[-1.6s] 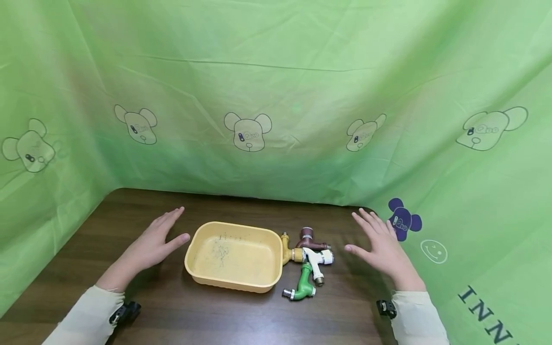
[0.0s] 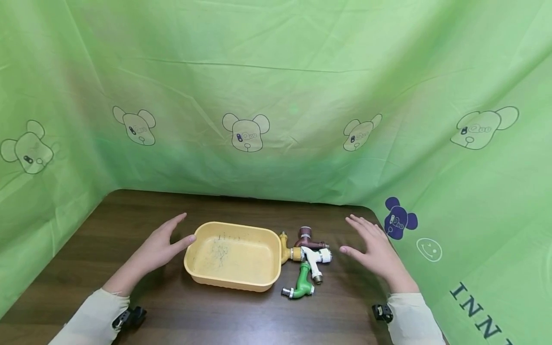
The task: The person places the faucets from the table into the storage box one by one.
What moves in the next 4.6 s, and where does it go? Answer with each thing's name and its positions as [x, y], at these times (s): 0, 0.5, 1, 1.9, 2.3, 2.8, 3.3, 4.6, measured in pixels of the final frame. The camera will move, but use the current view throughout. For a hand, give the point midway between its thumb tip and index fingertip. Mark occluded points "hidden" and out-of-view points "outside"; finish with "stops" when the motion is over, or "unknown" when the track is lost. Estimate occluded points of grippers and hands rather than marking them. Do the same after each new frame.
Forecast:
left hand: [204, 225] [204, 226] [206, 229] [210, 235] [211, 237] [212, 239] stops

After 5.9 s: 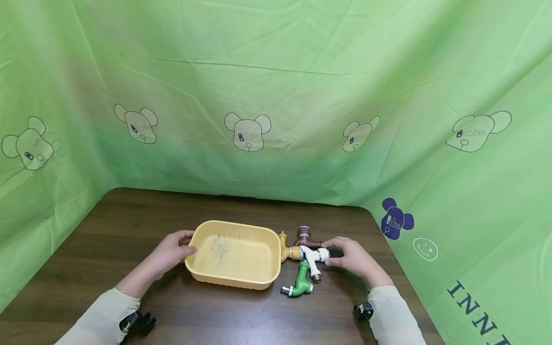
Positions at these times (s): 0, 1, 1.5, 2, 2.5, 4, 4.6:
white faucet: [312, 258] [313, 258] [314, 259] [314, 259] [314, 259] [319, 245] [318, 242]
right hand: [337, 254] [338, 256] [338, 258] [338, 258] [339, 258] [344, 247] [344, 243]

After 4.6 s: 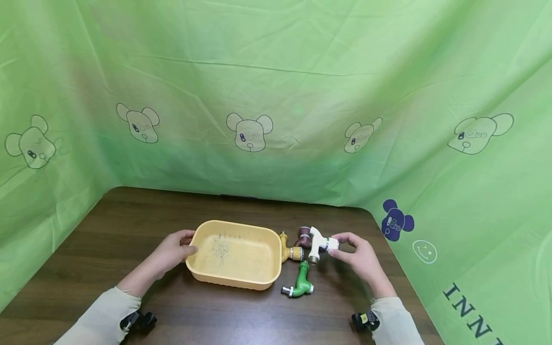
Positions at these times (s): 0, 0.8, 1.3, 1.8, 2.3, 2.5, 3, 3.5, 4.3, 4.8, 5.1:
white faucet: [319, 242] [314, 242] [308, 241] [302, 242] [290, 243] [286, 243] [283, 242] [277, 239] [269, 235] [263, 234] [259, 233]
right hand: [345, 244] [340, 245] [335, 243] [328, 244] [318, 246] [313, 246] [309, 245] [304, 240] [295, 237] [290, 235] [286, 233]

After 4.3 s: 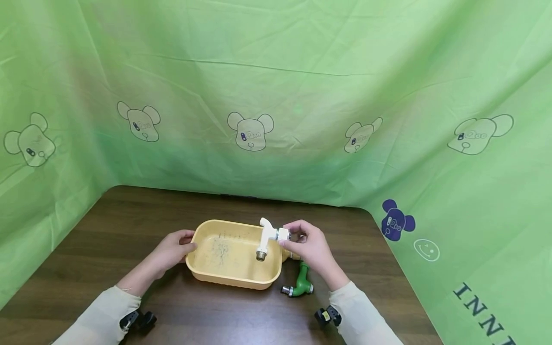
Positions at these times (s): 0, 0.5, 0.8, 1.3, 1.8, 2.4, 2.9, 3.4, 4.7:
white faucet: [269, 235] [263, 233] [260, 232] [254, 232] [247, 231] [242, 231] [238, 233] [232, 235] [223, 237]
right hand: [296, 236] [291, 234] [287, 233] [281, 232] [274, 231] [270, 232] [265, 232] [258, 235] [249, 235]

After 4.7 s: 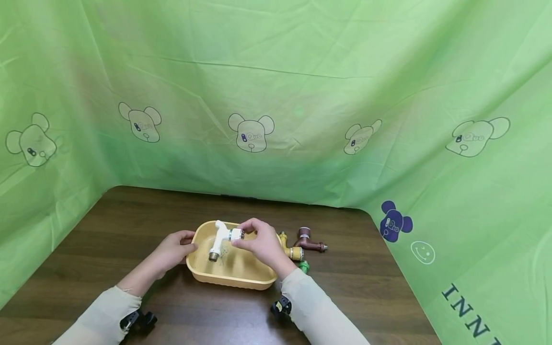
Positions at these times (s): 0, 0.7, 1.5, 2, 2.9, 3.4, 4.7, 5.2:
white faucet: [223, 237] [220, 237] [216, 240] [214, 241] [211, 245] [210, 247] stops
right hand: [249, 235] [246, 237] [242, 240] [240, 240] [235, 244] [233, 246] stops

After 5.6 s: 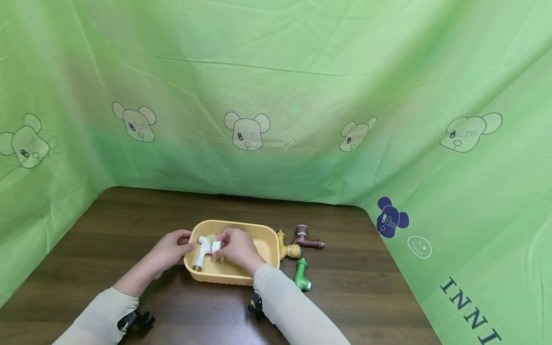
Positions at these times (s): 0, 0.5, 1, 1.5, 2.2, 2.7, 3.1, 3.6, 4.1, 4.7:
right hand: [230, 249] [230, 250] [231, 250] [234, 249] [237, 244] [241, 244] [246, 243] [251, 242] [261, 243] [274, 244]

